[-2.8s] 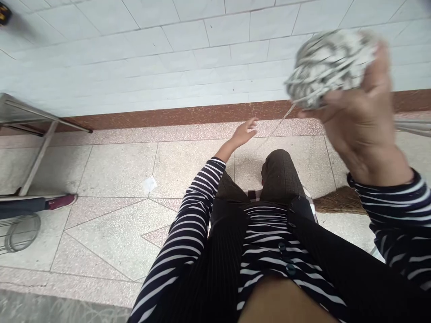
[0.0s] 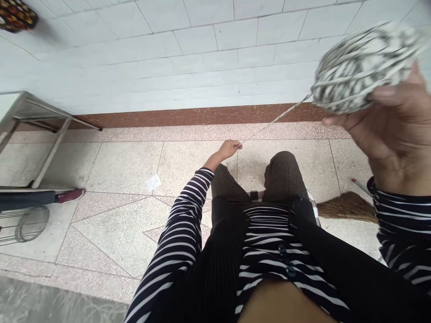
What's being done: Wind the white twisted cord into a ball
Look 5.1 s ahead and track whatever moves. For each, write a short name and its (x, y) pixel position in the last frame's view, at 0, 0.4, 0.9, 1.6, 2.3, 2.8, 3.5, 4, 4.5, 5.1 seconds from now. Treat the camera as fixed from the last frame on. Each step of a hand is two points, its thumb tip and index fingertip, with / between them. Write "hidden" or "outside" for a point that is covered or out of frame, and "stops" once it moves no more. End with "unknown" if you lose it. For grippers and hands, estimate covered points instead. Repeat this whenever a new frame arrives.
ball of white twisted cord: (365, 68) (294, 85) (284, 117) (276, 141) (337, 120) (384, 134) (398, 118) (399, 116) (399, 103) (291, 120)
left hand: (238, 147)/(243, 150) (279, 132)/(283, 137) (255, 161)/(250, 170) (265, 154)/(264, 163) (247, 149)/(246, 154) (221, 131)/(225, 132) (219, 117)/(224, 116) (238, 116)/(243, 115) (241, 122)/(246, 117) (262, 151)/(260, 161)
right hand: (359, 95)/(377, 43) (293, 102)/(309, 64) unknown

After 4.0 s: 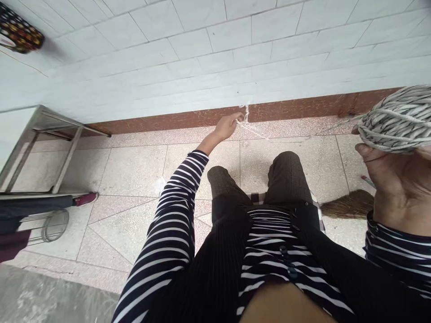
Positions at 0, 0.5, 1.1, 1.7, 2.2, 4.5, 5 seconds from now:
ball of white twisted cord: (399, 119) (393, 110) (287, 124) (278, 130) (290, 119) (267, 142) (267, 152)
left hand: (236, 119)/(242, 116) (240, 124)/(245, 119) (260, 154)/(260, 163) (255, 156)/(254, 164) (250, 162)/(251, 168) (250, 138)/(251, 145) (256, 146)/(262, 147)
right hand: (398, 141)/outside (384, 134)/(403, 77) (281, 137)/(288, 111) (272, 141)/(280, 120) (285, 134)/(295, 104) (265, 154)/(263, 135) (271, 164)/(263, 134)

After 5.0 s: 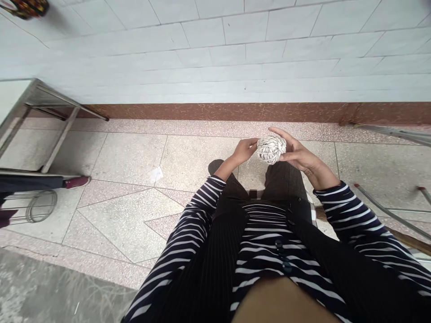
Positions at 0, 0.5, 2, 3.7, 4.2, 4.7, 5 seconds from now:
ball of white twisted cord: (271, 149) (296, 121) (305, 108) hidden hidden outside outside
right hand: (275, 160)/(269, 131) (296, 137)/(294, 96) (306, 136)/(297, 86) unknown

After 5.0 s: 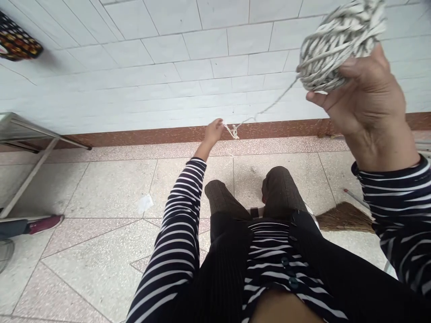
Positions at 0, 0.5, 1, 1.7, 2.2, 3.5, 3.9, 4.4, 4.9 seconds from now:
ball of white twisted cord: (340, 47) (283, 100) (337, 58) (256, 146) (280, 112) hidden (350, 64) (400, 36) (284, 92)
left hand: (222, 124)/(224, 122) (274, 117)/(271, 113) (262, 138)/(263, 146) (259, 152)/(256, 147) (244, 170)/(244, 179) (235, 164)/(236, 169) (187, 138)/(192, 140) (228, 164)/(229, 166) (264, 154)/(267, 155)
right hand: (329, 66)/(346, 23) (278, 115)/(283, 85) (332, 76)/(343, 52) (256, 160)/(258, 131) (271, 126)/(285, 99) unknown

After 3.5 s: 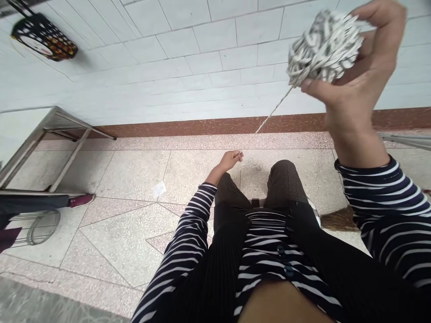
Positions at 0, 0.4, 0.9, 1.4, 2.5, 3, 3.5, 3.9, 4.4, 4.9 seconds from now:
ball of white twisted cord: hidden (338, 48) (380, 15) (280, 81) (296, 86) (297, 82) (302, 79) (274, 137) (267, 158) (285, 143)
left hand: (240, 156)/(241, 161) (195, 130)/(200, 132) (233, 156)/(234, 158) (266, 146)/(271, 147) (230, 147)/(235, 146) (264, 171)/(266, 173) (244, 151)/(246, 151) (245, 153)/(250, 157) (257, 151)/(259, 157) (254, 160)/(253, 165)

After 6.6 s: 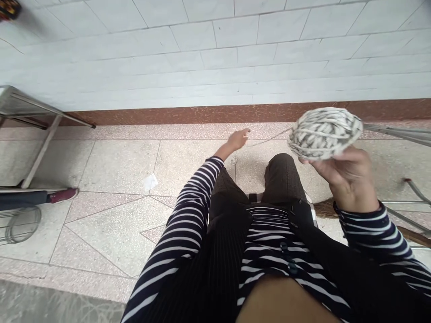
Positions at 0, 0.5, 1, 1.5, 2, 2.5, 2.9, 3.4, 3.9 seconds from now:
ball of white twisted cord: (325, 134) (288, 120) (298, 119) (286, 121) (282, 120) (293, 104) (261, 157) (278, 140) (282, 123)
left hand: (248, 137)/(251, 131) (269, 152)/(267, 145) (243, 146)/(246, 149) (270, 146)/(266, 157) (239, 147)/(243, 150) (249, 165)/(255, 168) (246, 142)/(251, 146) (256, 152)/(254, 158) (253, 158)/(253, 152)
right hand: (317, 157)/(300, 132) (286, 134)/(285, 110) (299, 130)/(297, 108) (282, 133)/(290, 100) (278, 133)/(286, 110) (283, 115)/(302, 92) (262, 163)/(258, 149) (283, 153)/(269, 125) (285, 138)/(276, 114)

